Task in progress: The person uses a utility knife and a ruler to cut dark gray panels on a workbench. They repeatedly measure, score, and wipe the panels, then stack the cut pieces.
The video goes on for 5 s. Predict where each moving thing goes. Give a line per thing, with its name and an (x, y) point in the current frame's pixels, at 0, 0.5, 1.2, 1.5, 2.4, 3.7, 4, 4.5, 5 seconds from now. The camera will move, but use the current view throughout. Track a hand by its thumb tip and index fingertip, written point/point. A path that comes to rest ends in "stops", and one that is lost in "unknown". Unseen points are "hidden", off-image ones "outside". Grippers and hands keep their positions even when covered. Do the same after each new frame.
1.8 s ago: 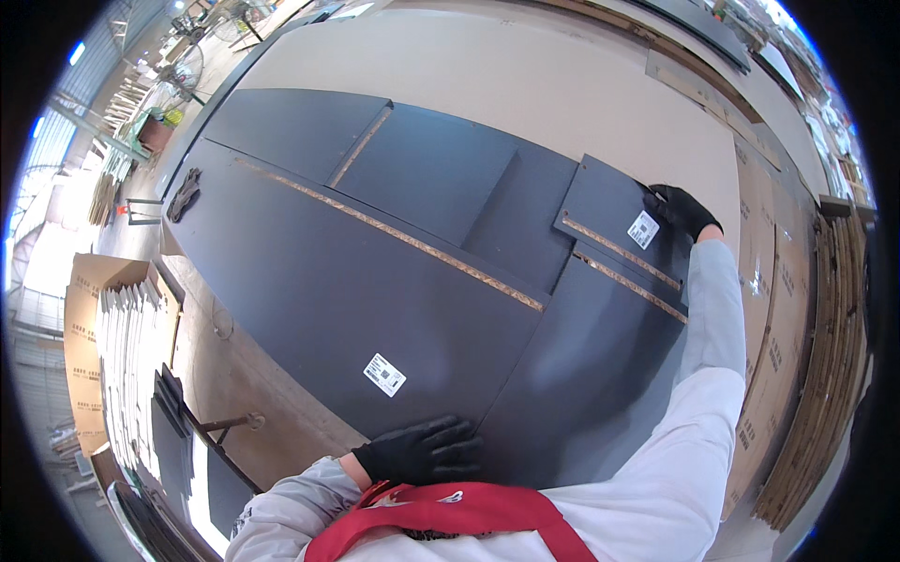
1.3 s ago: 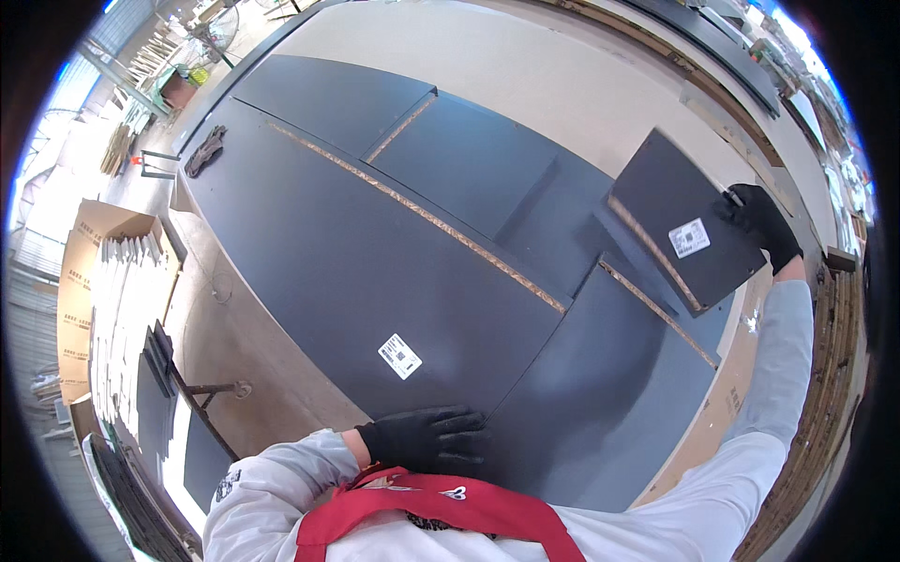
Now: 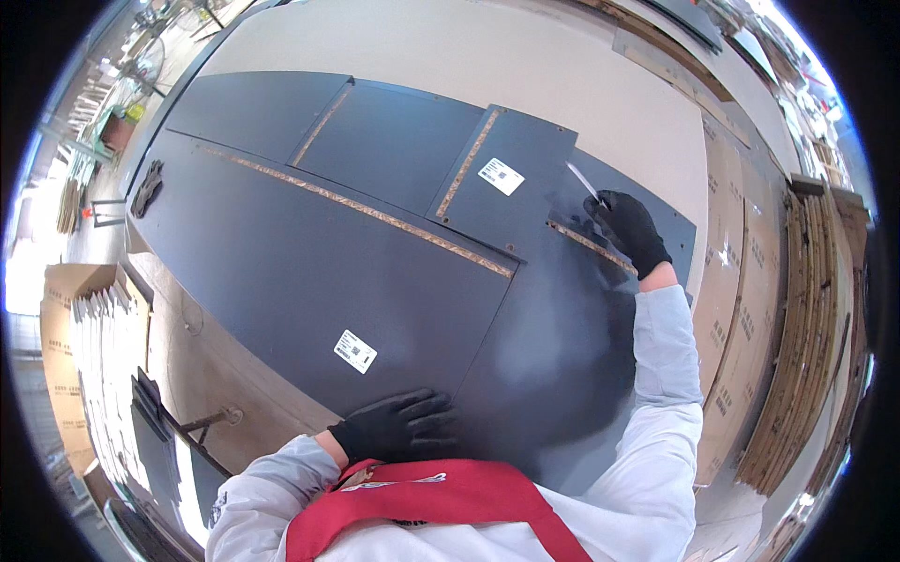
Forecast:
medium dark gray grooved panel: (551, 351) (560, 353) (550, 348) (550, 348) (567, 371) (566, 375) (571, 367) stops
utility knife: (588, 187) (603, 228) (568, 125) (600, 186) (657, 394) (682, 363) (653, 384) (631, 272) (594, 288)
left hand: (427, 443)/(455, 439) (429, 447)/(461, 441) (429, 448)/(457, 440) (434, 449)/(465, 443) (440, 459)/(459, 431) (430, 453)/(457, 429) (414, 451)/(442, 439) (414, 457)/(438, 450) (445, 448)/(465, 434)
right hand: (588, 207)/(592, 207) (605, 245)/(608, 237) (574, 139)/(572, 134) (544, 133)/(545, 133) (652, 394)/(656, 395) (666, 376)/(684, 363) (670, 337)/(669, 321) (624, 286)/(647, 264) (576, 307)/(603, 277)

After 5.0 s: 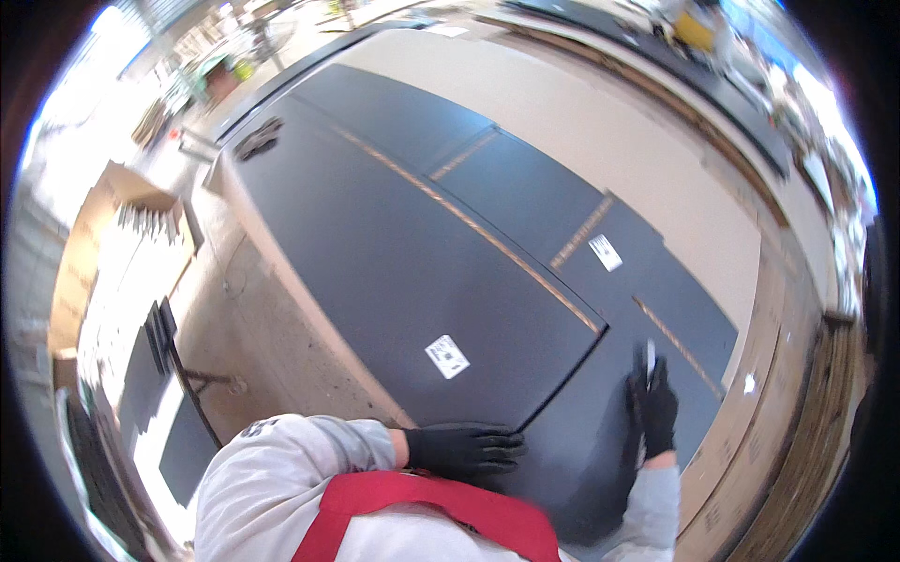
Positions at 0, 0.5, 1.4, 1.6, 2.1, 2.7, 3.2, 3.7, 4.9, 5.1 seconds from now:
utility knife: (650, 362) (385, 408) (287, 156) (283, 141) (215, 243) (188, 277) (206, 184) (255, 193) (293, 107) (293, 100)
gray-brown rag: (259, 139) (259, 139) (259, 139) (269, 146) (188, 254) (150, 275) (139, 229) (174, 180) (217, 156) (217, 153)
long dark gray panel with rounded corner: hidden (288, 81) (288, 81) (288, 81) (288, 81) (288, 81) (288, 81) (288, 81) (301, 110) (306, 113)
left hand: (486, 474)/(509, 465) (356, 407)/(364, 375) (206, 363)/(214, 358) (201, 335)/(222, 332) (194, 300)/(207, 296) (160, 291)/(162, 286) (144, 243)/(151, 239) (177, 181)/(183, 186) (220, 155)/(221, 159) (221, 155)/(222, 159)
right hand: (632, 376)/(658, 356) (387, 433)/(370, 436) (277, 165)/(282, 162) (286, 150)/(293, 138) (213, 249)/(217, 251) (185, 282)/(194, 283) (200, 188)/(204, 194) (244, 195)/(252, 197) (287, 109)/(291, 111) (289, 101)/(289, 104)

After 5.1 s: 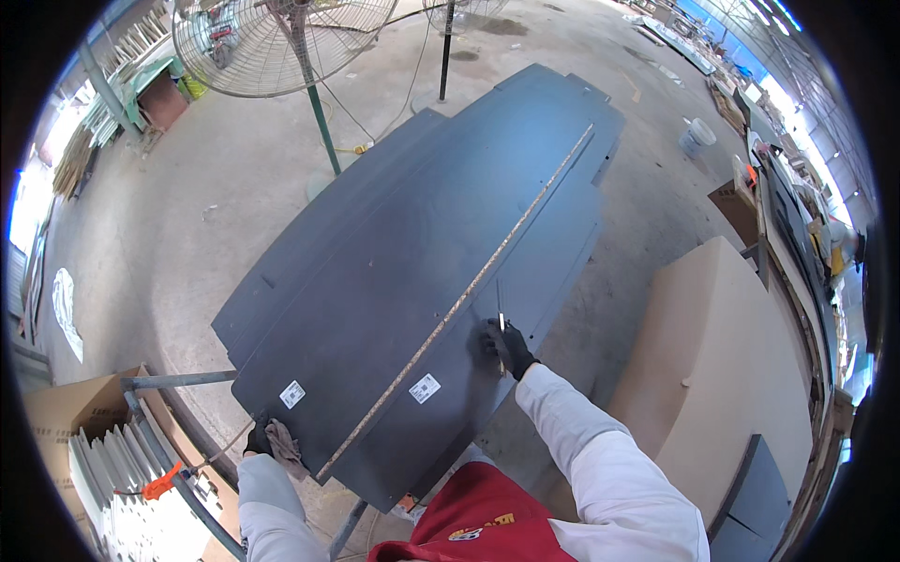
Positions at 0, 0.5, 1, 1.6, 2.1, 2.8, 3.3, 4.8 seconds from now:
utility knife: (501, 320) (536, 271) (515, 279) (527, 266) (508, 265) (512, 257) (501, 257) (503, 247)
gray-brown rag: (285, 447) (321, 531) (292, 549) (242, 515) (245, 464) (325, 524) (292, 505) (301, 368)
long dark gray panel with rounded corner: (422, 267) (428, 318) (379, 323) (397, 307) (406, 319) (406, 296) (386, 302) (384, 319)
left hand: (276, 423)/(279, 424) (311, 490)/(313, 485) (257, 499)/(272, 506) (185, 516)/(182, 491) (276, 476)/(255, 457) (366, 543)/(357, 527) (315, 503)/(276, 510) (311, 344)/(295, 332)
right hand: (487, 323)/(484, 326) (516, 264)/(499, 269) (502, 263)/(485, 266) (512, 269)/(512, 278) (499, 277)/(502, 281) (497, 271)/(501, 275) (493, 270)/(496, 273) (496, 257)/(501, 259)

